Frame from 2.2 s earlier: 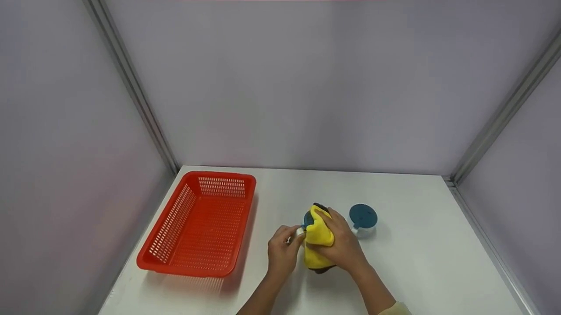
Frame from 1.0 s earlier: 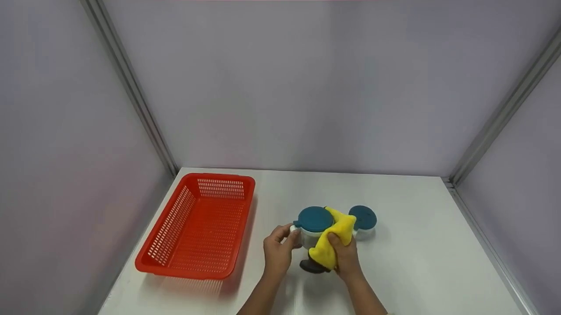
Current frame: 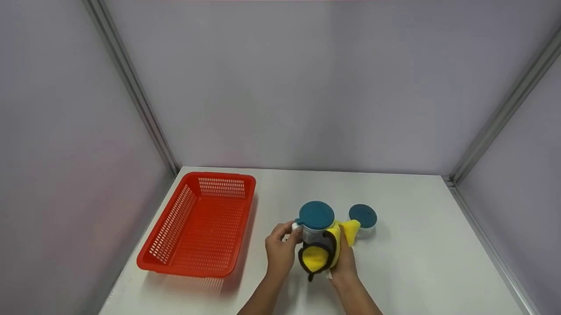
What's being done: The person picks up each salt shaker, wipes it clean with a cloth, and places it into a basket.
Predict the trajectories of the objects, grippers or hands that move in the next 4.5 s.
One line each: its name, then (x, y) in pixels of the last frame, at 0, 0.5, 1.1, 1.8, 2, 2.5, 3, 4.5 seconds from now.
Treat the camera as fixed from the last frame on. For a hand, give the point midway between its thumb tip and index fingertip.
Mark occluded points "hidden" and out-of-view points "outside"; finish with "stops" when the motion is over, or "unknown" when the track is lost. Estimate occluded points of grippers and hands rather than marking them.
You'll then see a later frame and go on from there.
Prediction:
right hand: (335, 227) (337, 229) (330, 230) (321, 235) (321, 235) (322, 236) (321, 237) (315, 234)

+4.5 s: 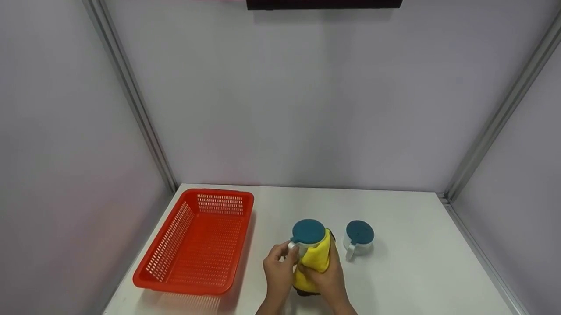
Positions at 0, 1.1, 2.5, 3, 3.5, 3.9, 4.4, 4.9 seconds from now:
salt shaker with teal lid: (309, 237) (309, 244) (311, 249) (308, 251) (295, 248) (276, 240) (251, 238) (222, 239)
yellow cleaning cloth: (316, 262) (322, 268) (326, 272) (330, 269) (339, 269) (341, 276) (339, 280) (340, 280)
left hand: (294, 244) (292, 247) (297, 255) (292, 253) (276, 249) (258, 244) (233, 243) (203, 245)
right hand: (312, 250) (323, 253) (334, 251) (337, 250) (342, 253) (340, 261) (335, 266) (335, 267)

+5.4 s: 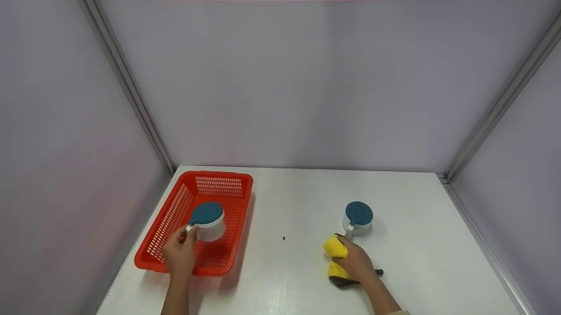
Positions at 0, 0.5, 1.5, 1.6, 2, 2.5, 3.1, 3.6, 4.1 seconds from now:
salt shaker with teal lid: (208, 221) (189, 220) (193, 228) (193, 227) (196, 228) stops
left hand: (189, 225) (170, 224) (177, 226) (177, 226) (181, 225) (184, 234) (184, 240) stops

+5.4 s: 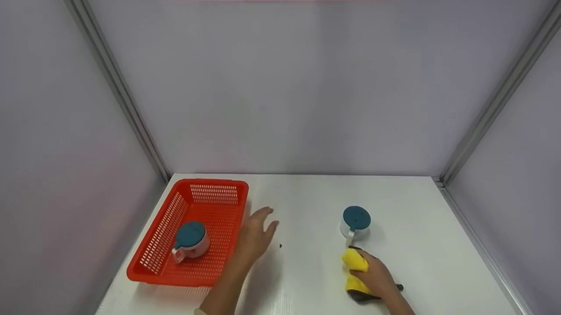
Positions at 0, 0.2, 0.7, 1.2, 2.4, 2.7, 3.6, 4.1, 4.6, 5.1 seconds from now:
salt shaker with teal lid: (355, 222) (355, 222) (355, 222) (355, 222) (350, 227) (346, 230) (337, 238) (326, 242) (313, 242) (303, 246)
yellow cleaning cloth: (358, 273) (369, 277) (380, 277) (379, 278) (378, 277) (379, 277) (379, 278) (379, 277) (372, 275) (348, 259)
left hand: (275, 215) (303, 216) (339, 215) (347, 230) (341, 235) (334, 236) (324, 239) (311, 240) (298, 241) (288, 246)
right hand: (352, 261) (364, 264) (375, 265) (374, 265) (374, 266) (374, 265) (375, 266) (375, 265) (370, 262) (346, 244)

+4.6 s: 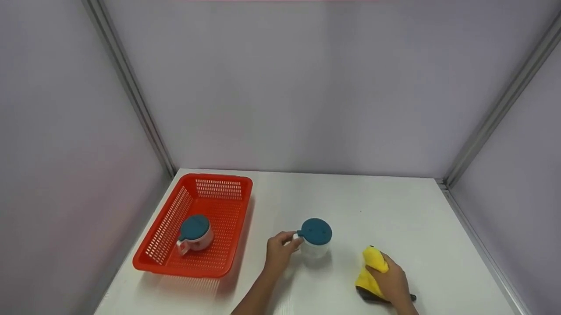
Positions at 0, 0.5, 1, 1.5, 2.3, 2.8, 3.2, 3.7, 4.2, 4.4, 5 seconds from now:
salt shaker with teal lid: (315, 238) (305, 241) (304, 241) (301, 240) (303, 242) (309, 242) (314, 247) (313, 241) (312, 235) (312, 233) (313, 225)
yellow cleaning cloth: (373, 273) (349, 255) (328, 240) (316, 247) (316, 248) (326, 246) (338, 245) (331, 247) (326, 246) (323, 245) (323, 240)
left hand: (300, 237) (290, 241) (291, 242) (298, 245) (301, 246) (303, 249) (302, 248) (300, 244) (299, 238) (298, 236) (299, 228)
right hand: (371, 260) (348, 241) (326, 230) (308, 234) (309, 232) (322, 226) (339, 225) (336, 227) (327, 229) (323, 230) (319, 227)

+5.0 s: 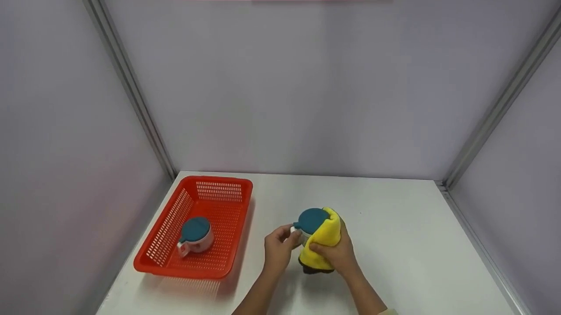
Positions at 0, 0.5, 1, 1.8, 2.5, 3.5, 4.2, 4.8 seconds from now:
right hand: (318, 229) (322, 223) (332, 221) (322, 226) (325, 226) (330, 224) (325, 227) (320, 227)

